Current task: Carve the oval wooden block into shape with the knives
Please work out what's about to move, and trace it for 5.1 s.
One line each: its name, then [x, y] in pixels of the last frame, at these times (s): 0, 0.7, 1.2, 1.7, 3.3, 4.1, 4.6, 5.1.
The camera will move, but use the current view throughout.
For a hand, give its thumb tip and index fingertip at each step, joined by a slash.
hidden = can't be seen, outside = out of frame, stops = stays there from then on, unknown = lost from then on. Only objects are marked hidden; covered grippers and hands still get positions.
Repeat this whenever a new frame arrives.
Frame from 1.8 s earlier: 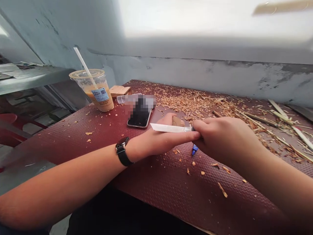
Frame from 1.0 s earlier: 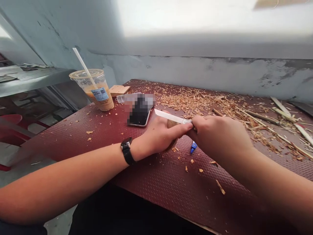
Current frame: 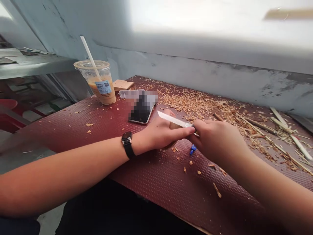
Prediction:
oval wooden block: [175, 126] [179, 123] [181, 124] [183, 125] hidden [180, 124] stops
utility knife with long silver blade: [186, 125] [183, 132] [187, 120] [187, 135] [191, 140] [187, 130] [193, 126] [185, 130]
left hand: [197, 131]/[175, 131] [199, 137]/[182, 132] unknown
right hand: [189, 130]/[198, 135] [198, 132]/[201, 138] [191, 127]/[199, 133] [206, 136]/[207, 142] [202, 141]/[208, 143] [208, 134]/[209, 140] [194, 133]/[204, 136] [190, 137]/[194, 139]

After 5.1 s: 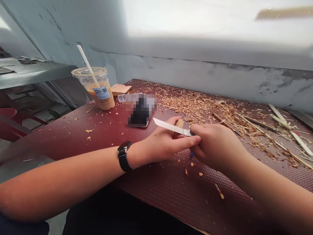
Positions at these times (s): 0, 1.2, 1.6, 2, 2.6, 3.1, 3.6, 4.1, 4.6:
utility knife with long silver blade: [185, 132] [183, 134] [183, 136] [183, 133] [185, 136] [184, 133] [178, 136] [179, 128] [180, 138]
left hand: [202, 140]/[186, 134] [196, 136]/[188, 136] [196, 139]/[184, 137] [196, 137]/[182, 136] [197, 138]/[178, 131] [197, 143]/[180, 135] [194, 143]/[183, 136] [196, 131]/[182, 129] [195, 144]/[189, 130]
right hand: [191, 139]/[194, 141] [188, 140]/[194, 141] [197, 136]/[198, 139] [191, 137]/[195, 140] [198, 138]/[202, 143] [188, 139]/[196, 140] [188, 139]/[190, 141] [185, 132]/[187, 134] [196, 139]/[193, 141]

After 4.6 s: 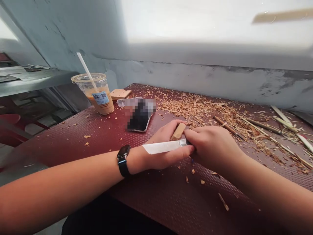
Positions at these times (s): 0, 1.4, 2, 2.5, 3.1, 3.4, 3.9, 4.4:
oval wooden block: [178, 132] [177, 129] [175, 129] [173, 126] [179, 129] [175, 127] [180, 131] [176, 128]
utility knife with long silver blade: [180, 143] [180, 138] [180, 132] [180, 134] [180, 138] [183, 133] [186, 141] [181, 135]
left hand: [195, 150]/[189, 135] [196, 142]/[185, 137] [193, 139]/[183, 131] [192, 135]/[179, 135] [193, 136]/[187, 136] [192, 131]/[179, 137] [201, 145]/[189, 125] [190, 134]/[180, 139]
right hand: [197, 144]/[194, 147] [188, 142]/[190, 144] [181, 141]/[187, 146] [185, 138]/[191, 145] [187, 140]/[193, 147] [185, 138]/[194, 149] [196, 142]/[201, 148] [196, 140]/[198, 147]

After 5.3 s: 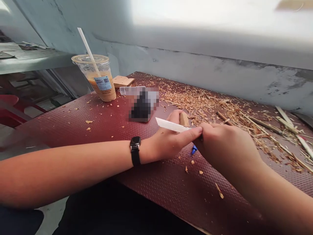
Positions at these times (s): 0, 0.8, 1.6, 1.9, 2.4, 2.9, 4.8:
oval wooden block: [184, 120] [188, 124] [187, 123] [189, 128] [188, 127] [186, 124] [184, 123]
utility knife with long silver blade: [188, 131] [192, 135] [193, 134] [195, 142] [195, 143] [192, 140] [193, 130]
left hand: [203, 131]/[191, 132] [211, 138]/[190, 131] [207, 137]/[190, 125] [208, 147]/[193, 127] [208, 142]/[192, 122] [206, 142]/[191, 122] [202, 129]/[190, 129]
right hand: [206, 134]/[208, 142] [202, 136]/[211, 141] [202, 139]/[208, 145] [209, 141]/[212, 146] [212, 143]/[212, 147] [202, 142]/[207, 147] [199, 136]/[203, 143]

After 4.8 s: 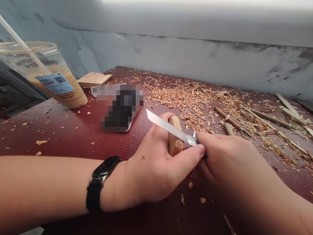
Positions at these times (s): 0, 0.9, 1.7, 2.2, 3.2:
oval wooden block: [175, 136] [177, 132] [185, 142] [183, 139] [178, 130]
utility knife with long silver blade: [188, 140] [188, 149] [195, 162] [195, 166] [191, 148]
left hand: [202, 145]/[184, 147] [207, 156]/[181, 140] [213, 175]/[186, 119] unknown
right hand: [198, 149]/[204, 159] [209, 156]/[214, 168] [219, 156]/[221, 166] [210, 160]/[220, 173] [214, 155]/[213, 167]

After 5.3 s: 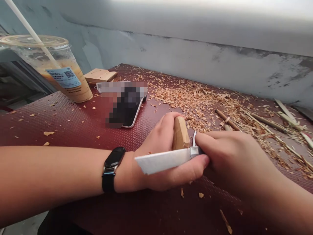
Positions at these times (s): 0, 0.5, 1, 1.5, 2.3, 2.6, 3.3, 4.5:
oval wooden block: hidden [176, 127] [180, 135] [183, 125] [190, 132] [185, 132] [188, 137] [181, 130]
utility knife with long silver blade: [191, 153] [188, 139] [186, 154] [190, 143] [192, 144] [195, 137] [194, 153] [193, 136]
right hand: [204, 154]/[211, 163] [196, 148]/[201, 158] [201, 154]/[207, 164] [201, 151]/[205, 158] [223, 144]/[219, 153] [210, 143]/[217, 151] [217, 149]/[219, 159] [211, 144]/[215, 159]

